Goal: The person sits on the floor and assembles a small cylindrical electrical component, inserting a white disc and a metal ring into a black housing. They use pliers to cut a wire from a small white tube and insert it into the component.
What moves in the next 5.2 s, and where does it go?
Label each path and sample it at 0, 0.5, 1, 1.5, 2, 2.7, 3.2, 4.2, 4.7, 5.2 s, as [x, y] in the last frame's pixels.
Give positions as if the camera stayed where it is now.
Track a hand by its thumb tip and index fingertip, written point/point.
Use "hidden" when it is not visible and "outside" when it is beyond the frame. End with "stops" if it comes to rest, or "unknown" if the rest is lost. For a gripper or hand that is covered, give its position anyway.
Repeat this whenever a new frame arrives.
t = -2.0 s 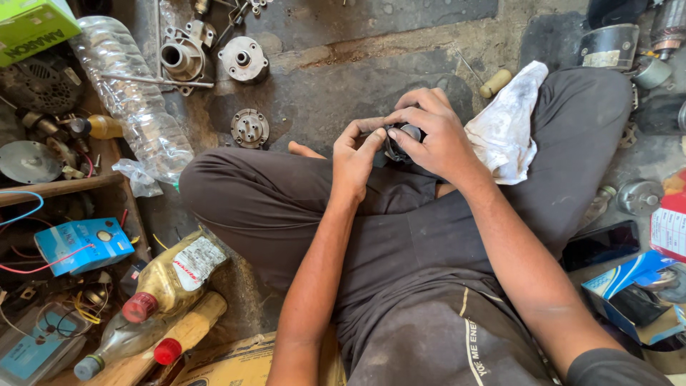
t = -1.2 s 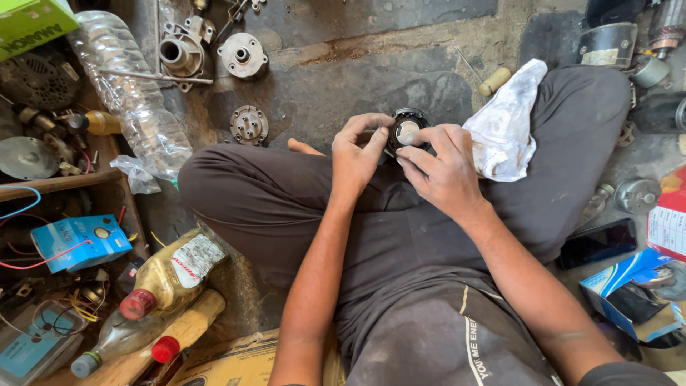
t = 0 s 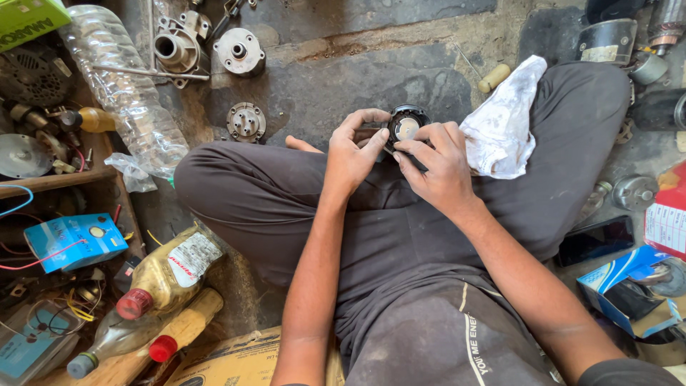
left hand: [387, 132]/[386, 116] [389, 128]/[382, 108] [389, 128]/[381, 114] [398, 149]/[383, 109] [396, 149]/[380, 109] [397, 148]/[377, 105] [400, 153]/[421, 142] [403, 158]/[413, 148] [405, 154]/[414, 143] [414, 111]/[419, 81]
right hand: [398, 156]/[400, 145] [398, 157]/[400, 144] [409, 159]/[408, 148] [407, 156]/[409, 147] [413, 166]/[416, 147] [427, 138]/[432, 130] [426, 137]/[432, 122] [423, 142]/[428, 124] stops

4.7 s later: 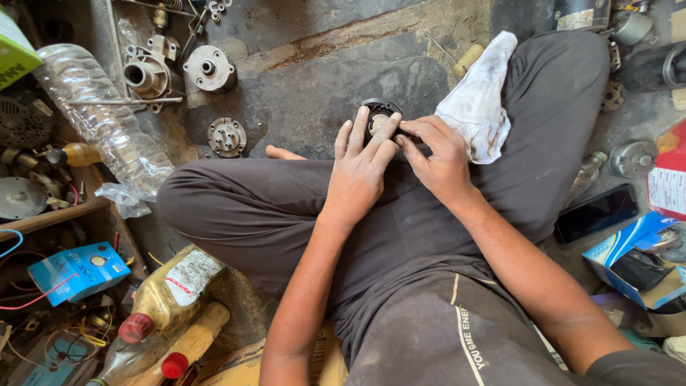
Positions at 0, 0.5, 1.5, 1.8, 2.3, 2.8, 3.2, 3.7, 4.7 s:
black cylindrical housing with white disc: [379, 121] [383, 127] [379, 134] [379, 135] [379, 139] [376, 138] [368, 141] stops
left hand: [383, 153]/[391, 141] [384, 109]/[385, 78] [370, 114]/[370, 103] [374, 111]/[371, 102] [380, 111]/[374, 109] [363, 101]/[372, 105] [353, 123]/[359, 115] [362, 116]/[358, 116] [350, 133]/[346, 140]
right hand: [400, 137]/[404, 124] [401, 139]/[405, 124] [396, 119]/[396, 107] [390, 114]/[394, 109] [390, 115]/[391, 110] [389, 114]/[387, 109] [384, 115]/[381, 112] [384, 107]/[380, 105] [360, 120]/[362, 114]

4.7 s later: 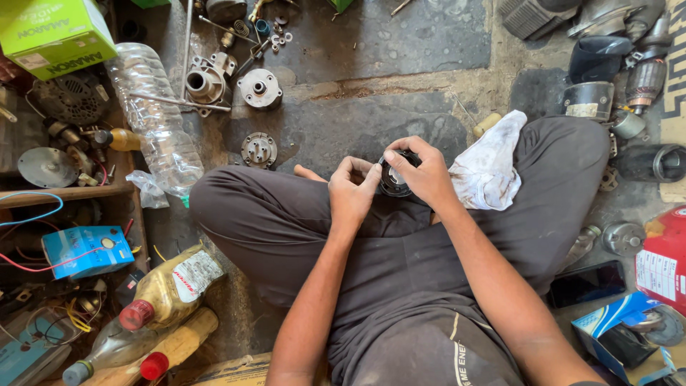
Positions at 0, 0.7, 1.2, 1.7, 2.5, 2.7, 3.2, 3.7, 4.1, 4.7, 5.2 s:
thin dark metal ring: [397, 167] [394, 168] [401, 170] [401, 173] [396, 152] [361, 95] [361, 95] [361, 95] [375, 107] [376, 107] [385, 102]
white cloth rag: [489, 166] [489, 166] [489, 166] [489, 166] [489, 166] [489, 166] [481, 164] [554, 39] [547, 56] stops
left hand: [378, 166]/[372, 172] [375, 163]/[373, 164] [377, 163]/[374, 165] [381, 164]/[375, 169] [371, 146]/[367, 152] [321, 100]/[315, 93] [358, 200]/[366, 207] [351, 70]/[344, 58] [366, 112]/[351, 105] [378, 110]/[368, 98] [397, 108]/[389, 106]
right hand: [389, 156]/[391, 152] [390, 153]/[390, 150] [429, 161]/[430, 154] [421, 166]/[427, 168] [424, 156]/[429, 158] [440, 125]/[442, 116] [486, 158]/[491, 154] [530, 112]/[539, 106] [489, 126]/[492, 120] [481, 126]/[483, 121] [479, 134]/[481, 127]

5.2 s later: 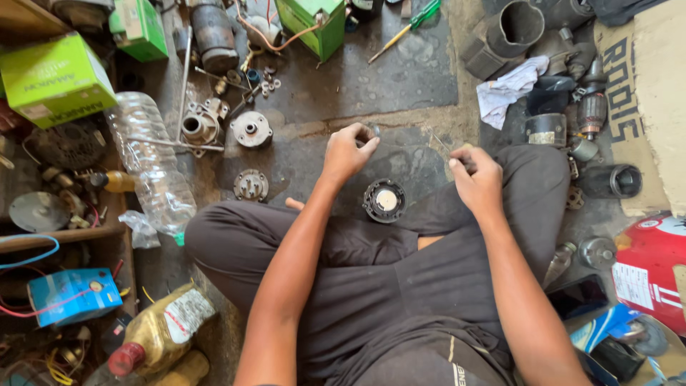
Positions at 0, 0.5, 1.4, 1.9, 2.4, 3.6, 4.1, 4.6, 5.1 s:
thin dark metal ring: [367, 136] [395, 189] [414, 204] [401, 204] [385, 199] [385, 197] [381, 200] [385, 204] [387, 203]
left hand: [377, 141]/[370, 139] [375, 193]/[389, 194] [350, 200]/[352, 198] [377, 211]/[371, 198] [361, 200]/[362, 201] [372, 208]/[360, 205] [369, 209]/[362, 202] [359, 205]/[366, 196] [368, 198]/[365, 193]
right hand: [453, 160]/[455, 154] [418, 193]/[410, 185] [419, 190]/[414, 186] [406, 189]/[400, 187] [394, 186]/[392, 183] [399, 185]/[401, 175] [375, 190]/[375, 181] [381, 186]/[389, 180] [383, 184]/[391, 179]

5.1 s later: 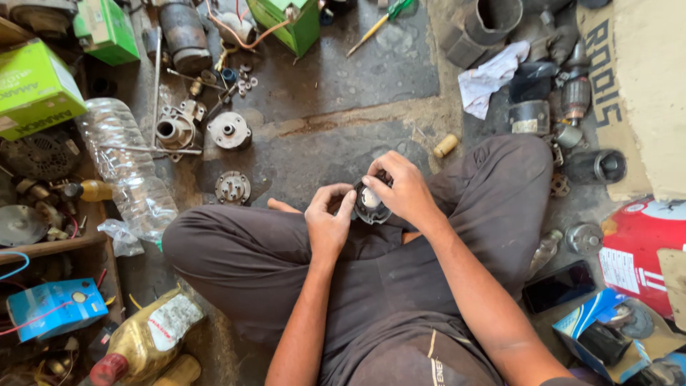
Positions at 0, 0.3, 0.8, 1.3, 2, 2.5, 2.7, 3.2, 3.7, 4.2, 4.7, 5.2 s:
left hand: [352, 193]/[349, 188] [350, 192]/[348, 187] [351, 194]/[349, 191] [350, 196]/[350, 190] [357, 198]/[351, 192] [355, 199]/[351, 190] [355, 200]/[353, 192] [355, 199]/[352, 194] [356, 194]/[353, 184] [358, 191]/[356, 176] [354, 196]/[353, 182] [354, 191]/[353, 177]
right hand: [367, 178]/[375, 173] [366, 179]/[374, 175] [364, 179]/[373, 174] [359, 191]/[360, 181] [357, 188]/[360, 183] [359, 189]/[362, 185] [360, 190]/[362, 185] [360, 193]/[362, 184] [363, 186]/[366, 181] [366, 178]/[363, 173] [370, 179]/[368, 168] [378, 182]/[374, 168]

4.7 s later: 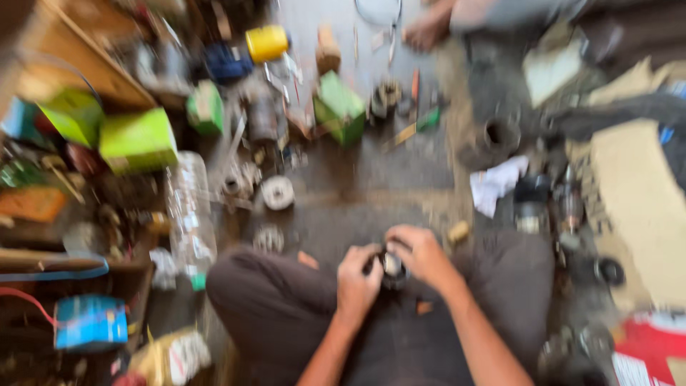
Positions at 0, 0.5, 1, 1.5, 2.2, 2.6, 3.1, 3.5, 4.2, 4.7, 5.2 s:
left hand: [376, 261]/[378, 249] [377, 258]/[378, 245] [378, 258]/[378, 245] [378, 259]/[377, 246] [380, 262]/[382, 243] [381, 250]/[379, 238] [389, 245]/[391, 240] [390, 246]/[391, 240] [394, 247]/[391, 244] stops
right hand: [391, 249]/[391, 240] [399, 252]/[397, 240] [397, 249]/[398, 240] [397, 251]/[395, 242] [397, 251]/[396, 241] [398, 251]/[395, 241] [399, 250]/[398, 241] [407, 251]/[404, 240] [416, 253]/[407, 242] [409, 256]/[410, 249] [409, 252]/[410, 249]

